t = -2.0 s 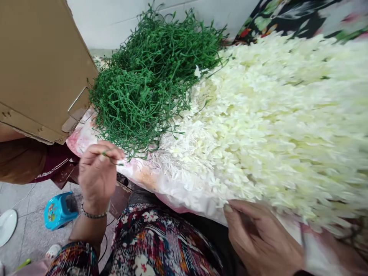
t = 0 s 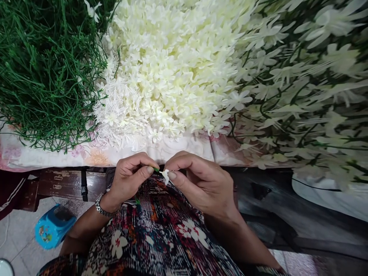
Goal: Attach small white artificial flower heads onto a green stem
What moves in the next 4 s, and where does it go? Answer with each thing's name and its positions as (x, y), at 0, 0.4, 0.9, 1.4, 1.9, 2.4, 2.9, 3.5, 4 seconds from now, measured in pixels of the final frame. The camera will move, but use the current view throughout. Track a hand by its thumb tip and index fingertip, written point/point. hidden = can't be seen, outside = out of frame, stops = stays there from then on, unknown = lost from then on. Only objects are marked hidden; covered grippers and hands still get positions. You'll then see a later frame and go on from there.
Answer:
thin green plastic stem: (156, 169) (158, 169) (157, 167) (154, 165) (154, 164) (154, 164) (151, 164) (141, 168) (147, 170)
small white flower head: (166, 176) (164, 172) (162, 169) (160, 167) (158, 167) (158, 163) (156, 163) (148, 167) (151, 169)
left hand: (154, 167)/(160, 169) (157, 168)/(162, 171) (157, 167)/(161, 172) (154, 163)/(157, 166) (152, 164)/(156, 166) (153, 163)/(157, 167) (151, 163)/(156, 169) (145, 165)/(146, 170) (146, 168)/(150, 172)
right hand: (169, 173)/(167, 173) (169, 172)/(167, 172) (164, 171)/(165, 170) (163, 169)/(165, 158) (163, 169)/(159, 168) (163, 167)/(158, 166) (162, 167)/(155, 166) (154, 183)/(150, 167) (157, 174)/(151, 173)

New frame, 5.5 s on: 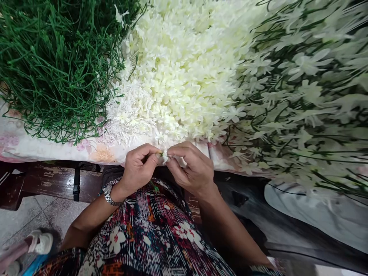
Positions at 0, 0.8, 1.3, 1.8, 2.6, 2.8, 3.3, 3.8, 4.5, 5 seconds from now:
thin green plastic stem: (160, 155) (155, 171) (155, 164) (140, 160) (113, 152) (113, 152) (140, 149) (154, 150) (166, 135) (144, 139)
small white flower head: (165, 156) (154, 160) (146, 164) (129, 163) (106, 159) (106, 158) (134, 152) (148, 155) (163, 137) (135, 140)
white plastic stamen piece: hidden hidden hidden hidden hidden hidden (157, 143) (159, 152) (190, 149) (168, 148)
left hand: (160, 155)/(162, 160) (150, 148)/(153, 149) (154, 167)/(155, 160) (142, 161)/(144, 163) (114, 157)/(115, 154) (114, 157)/(114, 153) (149, 154)/(147, 151) (152, 154)/(156, 153) (158, 140)/(169, 136) (163, 147)/(157, 146)
right hand: (170, 158)/(167, 156) (171, 168)/(174, 155) (165, 168)/(157, 165) (156, 164)/(152, 153) (133, 146)/(131, 148) (135, 146)/(131, 149) (158, 142)/(158, 139) (161, 154)/(157, 148) (189, 153)/(190, 149) (170, 153)/(171, 147)

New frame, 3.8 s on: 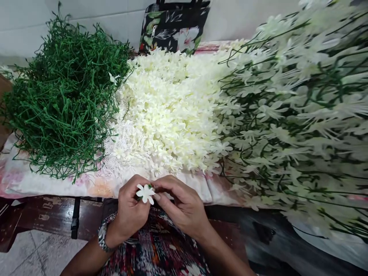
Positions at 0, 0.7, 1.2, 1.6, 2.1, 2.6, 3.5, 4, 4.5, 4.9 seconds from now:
thin green plastic stem: (151, 188) (162, 171) (139, 180) (139, 183) (140, 184) (137, 184) (146, 190) (149, 193) (144, 190) (137, 184)
small white flower head: (145, 193) (159, 174) (131, 181) (132, 186) (132, 186) (130, 186) (136, 186) (138, 188) (134, 186) (128, 185)
white plastic stamen piece: (155, 192) (187, 186) (161, 191) (161, 193) (160, 193) (170, 186) (161, 195) (161, 198) (164, 197) (193, 155)
left hand: (149, 192)/(153, 192) (155, 176)/(164, 173) (156, 189)/(152, 186) (158, 193)/(153, 187) (158, 195)/(152, 188) (156, 194)/(149, 187) (156, 192)/(154, 188) (156, 194)/(157, 192) (154, 192)/(153, 190) (149, 189)/(146, 186)
right hand: (158, 194)/(152, 187) (187, 190)/(186, 188) (164, 195)/(163, 192) (163, 198)/(163, 195) (162, 198)/(162, 197) (173, 190)/(172, 188) (161, 200)/(161, 196) (162, 203)/(159, 200) (167, 201)/(165, 202) (194, 162)/(189, 154)

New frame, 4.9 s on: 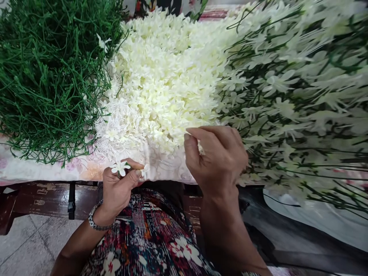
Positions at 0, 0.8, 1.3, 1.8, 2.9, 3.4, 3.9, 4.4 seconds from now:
thin green plastic stem: (129, 166) (123, 164) (129, 173) (138, 176) (145, 181) (145, 183) (145, 180) (145, 176)
small white flower head: (120, 167) (114, 163) (117, 174) (127, 179) (135, 188) (137, 189) (140, 183) (141, 175)
small white flower head: (144, 172) (139, 172) (143, 178) (147, 178) (150, 182) (148, 181) (148, 177) (148, 173)
white plastic stamen piece: (189, 133) (165, 163) (146, 178) hidden hidden hidden hidden hidden
left hand: (142, 171)/(139, 167) (139, 173)/(134, 168) (143, 176)/(142, 173) (145, 180)/(151, 176) (137, 183)/(150, 173) (139, 183)/(149, 176) (137, 179)/(147, 180) (137, 176)/(142, 184)
right hand: (189, 141)/(185, 133) (170, 169)/(166, 167) (150, 183)/(146, 179) (151, 181)/(147, 179) (157, 186)/(152, 183) (155, 184)/(149, 181) (153, 179)/(148, 178) (151, 174)/(149, 173)

